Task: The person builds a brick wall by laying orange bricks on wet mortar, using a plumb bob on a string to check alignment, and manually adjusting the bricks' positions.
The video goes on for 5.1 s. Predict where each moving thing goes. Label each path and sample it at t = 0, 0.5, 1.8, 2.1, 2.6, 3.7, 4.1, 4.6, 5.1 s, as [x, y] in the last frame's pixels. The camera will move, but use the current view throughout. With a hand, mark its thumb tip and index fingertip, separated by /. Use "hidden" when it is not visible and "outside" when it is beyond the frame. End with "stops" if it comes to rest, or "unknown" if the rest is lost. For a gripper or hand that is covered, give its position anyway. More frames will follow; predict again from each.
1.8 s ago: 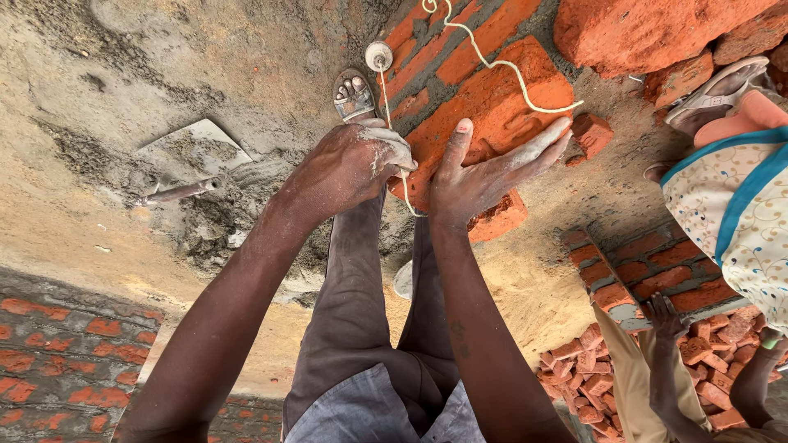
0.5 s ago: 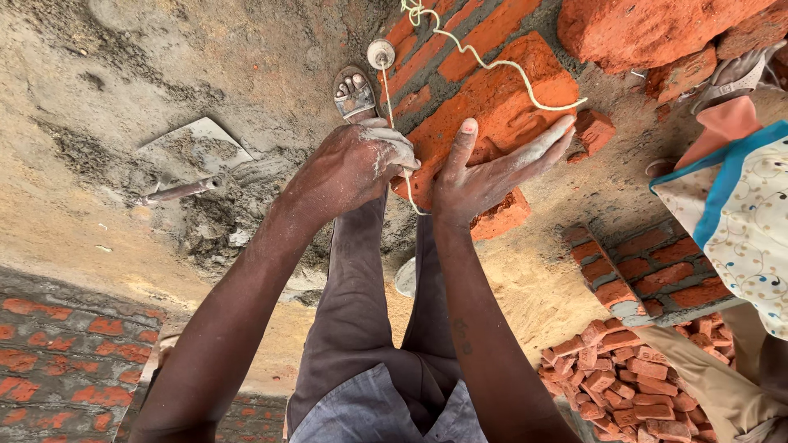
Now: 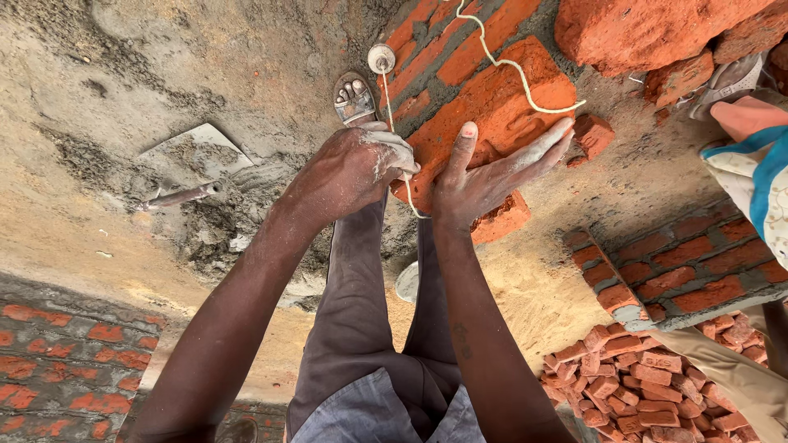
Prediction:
plumb bob on a string: [382, 59] [383, 58] [380, 55] [365, 74] [371, 74] [378, 53] [395, 32] [361, 28] [343, 68]
left hand: [401, 176]/[406, 163] [400, 176]/[408, 162] [399, 129]/[400, 117] [398, 146]/[405, 133] [396, 135]/[407, 129] [408, 116]/[426, 106] [416, 107]/[428, 98] [412, 178]/[420, 139] [381, 170]/[391, 149]
right hand: [475, 129]/[562, 131] [495, 138]/[567, 134] [510, 143]/[571, 134] [512, 140]/[574, 131] [513, 136]/[578, 122] [518, 135]/[582, 120] [514, 133]/[579, 119] [418, 215]/[437, 185] [410, 247]/[398, 246]

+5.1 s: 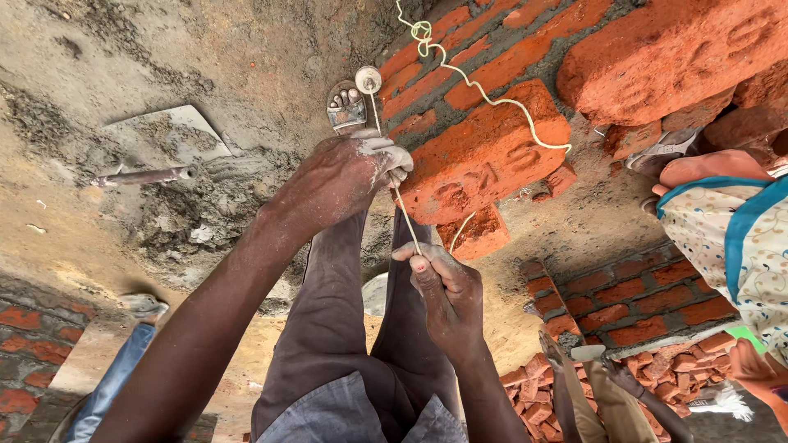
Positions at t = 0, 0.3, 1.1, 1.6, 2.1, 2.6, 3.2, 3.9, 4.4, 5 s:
plumb bob on a string: [368, 80] [370, 74] [376, 80] [387, 77] [379, 83] [384, 77] [380, 81] [302, 127] [301, 177] [307, 162]
left hand: [387, 181]/[398, 162] [382, 187]/[400, 167] [391, 185]/[401, 175] [390, 183]/[398, 164] [386, 180]/[400, 165] [388, 176]/[393, 168] [388, 179]/[397, 167] [376, 197]/[376, 175] [382, 203]/[374, 188] [400, 198]/[391, 183]
right hand: [415, 257]/[400, 256] [418, 264]/[404, 262] [434, 273]/[417, 268] [436, 274]/[418, 268] [438, 273]/[419, 266] [440, 273]/[420, 266] [440, 274]/[420, 264] [444, 296]/[434, 287] [454, 294]/[452, 285] [458, 298]/[458, 286]

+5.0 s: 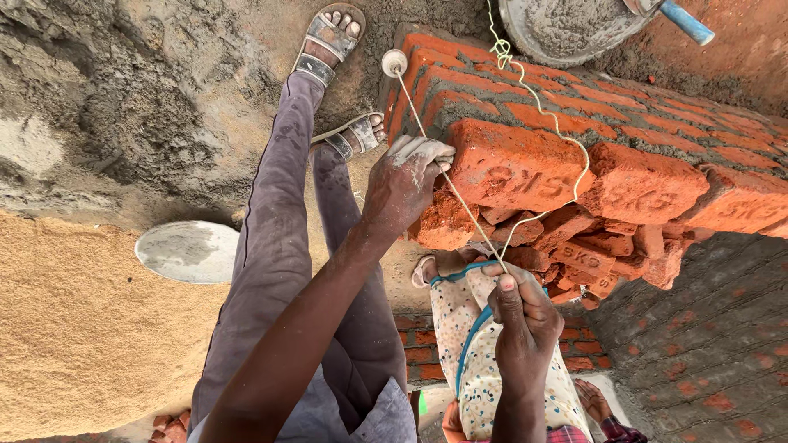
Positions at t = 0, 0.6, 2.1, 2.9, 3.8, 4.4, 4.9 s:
right hand: [505, 279]/[489, 270] [501, 283]/[485, 275] [525, 262]/[514, 255] [561, 158]/[562, 137] [564, 156]/[553, 142] stops

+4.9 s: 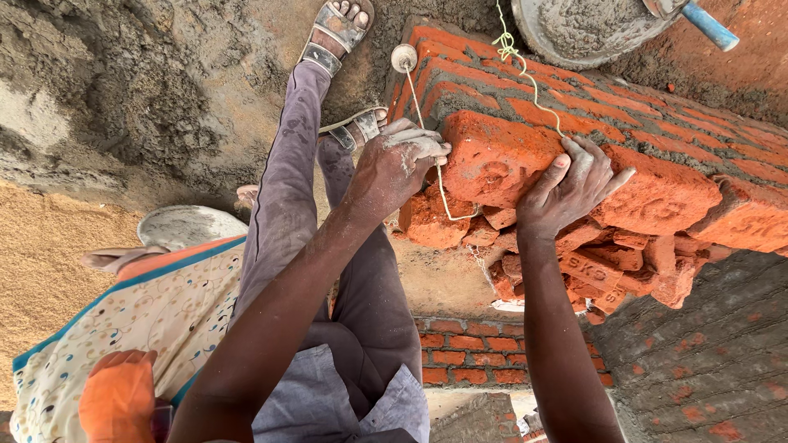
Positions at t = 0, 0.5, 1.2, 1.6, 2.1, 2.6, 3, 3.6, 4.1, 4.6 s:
right hand: [567, 156]/[558, 145] [567, 155]/[558, 144] [568, 156]/[560, 144] [568, 158]/[564, 145] [504, 149]/[512, 139] [490, 147]/[498, 128] stops

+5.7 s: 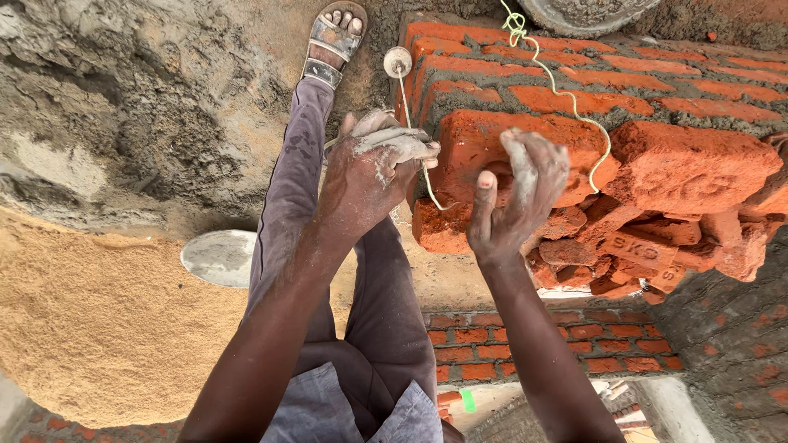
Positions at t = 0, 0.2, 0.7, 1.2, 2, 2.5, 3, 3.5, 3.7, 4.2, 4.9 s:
plumb bob on a string: [398, 63] [400, 43] outside outside [515, 7] [506, 6] [517, 11] [516, 17] [518, 16] [524, 21] [503, 27]
left hand: [421, 157]/[430, 150] [431, 162]/[445, 153] [435, 137]/[462, 126] [434, 133]/[452, 124] [447, 129]/[459, 124] [433, 127]/[441, 126] [430, 128]/[438, 122] [426, 126]/[433, 116] [423, 123]/[430, 113] [437, 117]/[434, 120] [432, 123]/[437, 115]
right hand: [479, 167]/[498, 137] [448, 203]/[452, 174] [467, 193]/[443, 192] [467, 192]/[447, 182] [464, 186]/[446, 179] [465, 190]/[447, 181] [470, 189]/[449, 178] [471, 189]/[451, 182] [481, 187]/[461, 180] [471, 191]/[453, 182] [545, 168]/[576, 178]

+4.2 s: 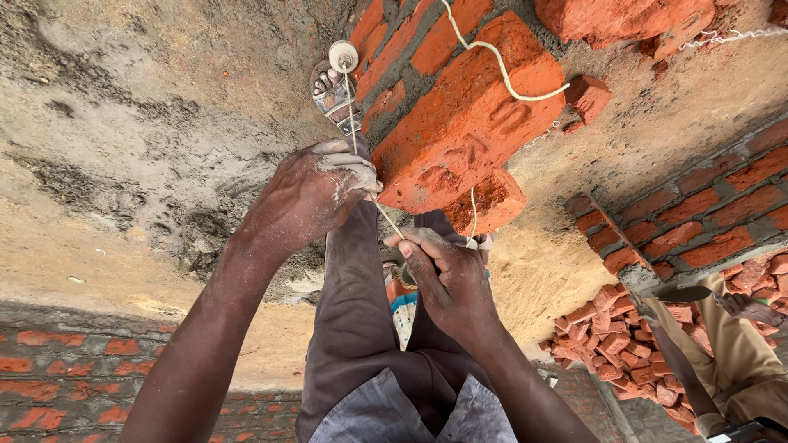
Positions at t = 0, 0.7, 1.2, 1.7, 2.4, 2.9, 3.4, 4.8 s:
plumb bob on a string: [343, 57] [348, 64] [354, 58] [358, 62] [361, 55] [356, 65] [360, 62] [353, 63]
left hand: [361, 189]/[369, 183] [363, 194]/[369, 177] [366, 195]/[371, 180] stops
right hand: [404, 245]/[394, 240] [471, 154]/[536, 114] [487, 147]/[555, 112] [474, 160]/[535, 112] [472, 161]/[532, 112] [474, 164]/[532, 113] [473, 163]/[533, 110] [518, 136]/[574, 102]

